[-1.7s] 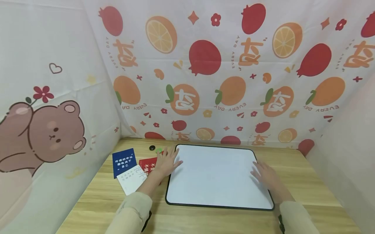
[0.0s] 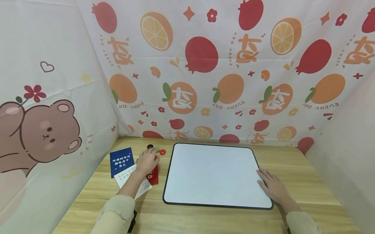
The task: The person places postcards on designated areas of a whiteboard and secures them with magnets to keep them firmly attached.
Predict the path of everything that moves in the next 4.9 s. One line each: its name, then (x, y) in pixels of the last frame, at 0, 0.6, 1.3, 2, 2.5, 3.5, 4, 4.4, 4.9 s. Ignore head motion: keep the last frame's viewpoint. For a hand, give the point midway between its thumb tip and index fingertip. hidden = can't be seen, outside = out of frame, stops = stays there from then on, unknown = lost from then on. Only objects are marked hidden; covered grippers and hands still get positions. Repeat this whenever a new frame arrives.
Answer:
white postcard: (131, 181) (135, 185) (134, 184) (130, 184) (129, 182) (143, 177) (152, 173) (159, 172) (165, 172)
left hand: (148, 154) (128, 161) (112, 181) (109, 180) (106, 179) (119, 172) (129, 168) (136, 167) (143, 167)

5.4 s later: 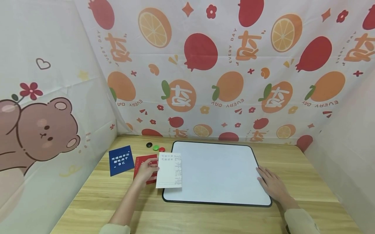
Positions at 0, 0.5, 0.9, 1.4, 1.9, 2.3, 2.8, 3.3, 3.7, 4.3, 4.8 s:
white postcard: (170, 170) (174, 169) (177, 168) (180, 167) (183, 166) (185, 167) (188, 168) (191, 168) (192, 168) stops
left hand: (147, 164) (153, 162) (156, 162) (159, 160) (162, 160) (164, 161) (167, 161) (171, 161) (173, 161) stops

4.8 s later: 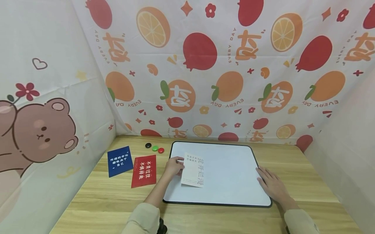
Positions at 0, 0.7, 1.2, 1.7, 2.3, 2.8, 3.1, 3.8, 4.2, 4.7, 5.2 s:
left hand: (174, 164) (175, 165) (175, 165) (175, 164) (174, 165) (174, 165) (173, 164) (163, 153) (156, 151) (153, 153) (151, 153)

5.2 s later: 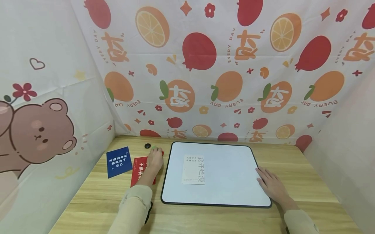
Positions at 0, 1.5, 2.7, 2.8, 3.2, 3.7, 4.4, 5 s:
red round magnet: (162, 153) (167, 151) (179, 151) (181, 151) (185, 151) (191, 152) (197, 155) (200, 157)
left hand: (150, 154) (158, 152) (171, 151) (172, 151) (176, 152) (183, 153) (188, 157) (192, 159)

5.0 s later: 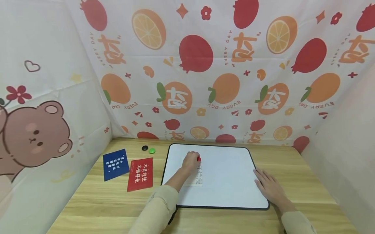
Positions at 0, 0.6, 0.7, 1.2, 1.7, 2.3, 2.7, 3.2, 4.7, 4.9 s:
left hand: (190, 160) (190, 162) (190, 162) (186, 161) (178, 158) (166, 156) (150, 161) (131, 171) (122, 174) (121, 173)

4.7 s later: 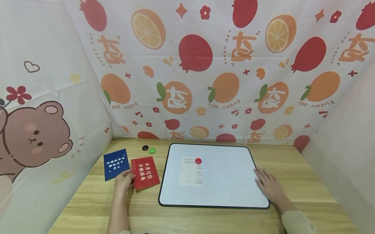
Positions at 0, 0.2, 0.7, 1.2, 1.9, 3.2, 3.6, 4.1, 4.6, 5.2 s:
red postcard: (145, 173) (145, 172) (147, 170) (151, 167) (168, 163) (193, 164) (201, 167) (207, 169) (212, 170) (213, 172)
left hand: (122, 174) (122, 173) (123, 171) (128, 168) (145, 164) (171, 163) (179, 165) (185, 166) (191, 167) (194, 168)

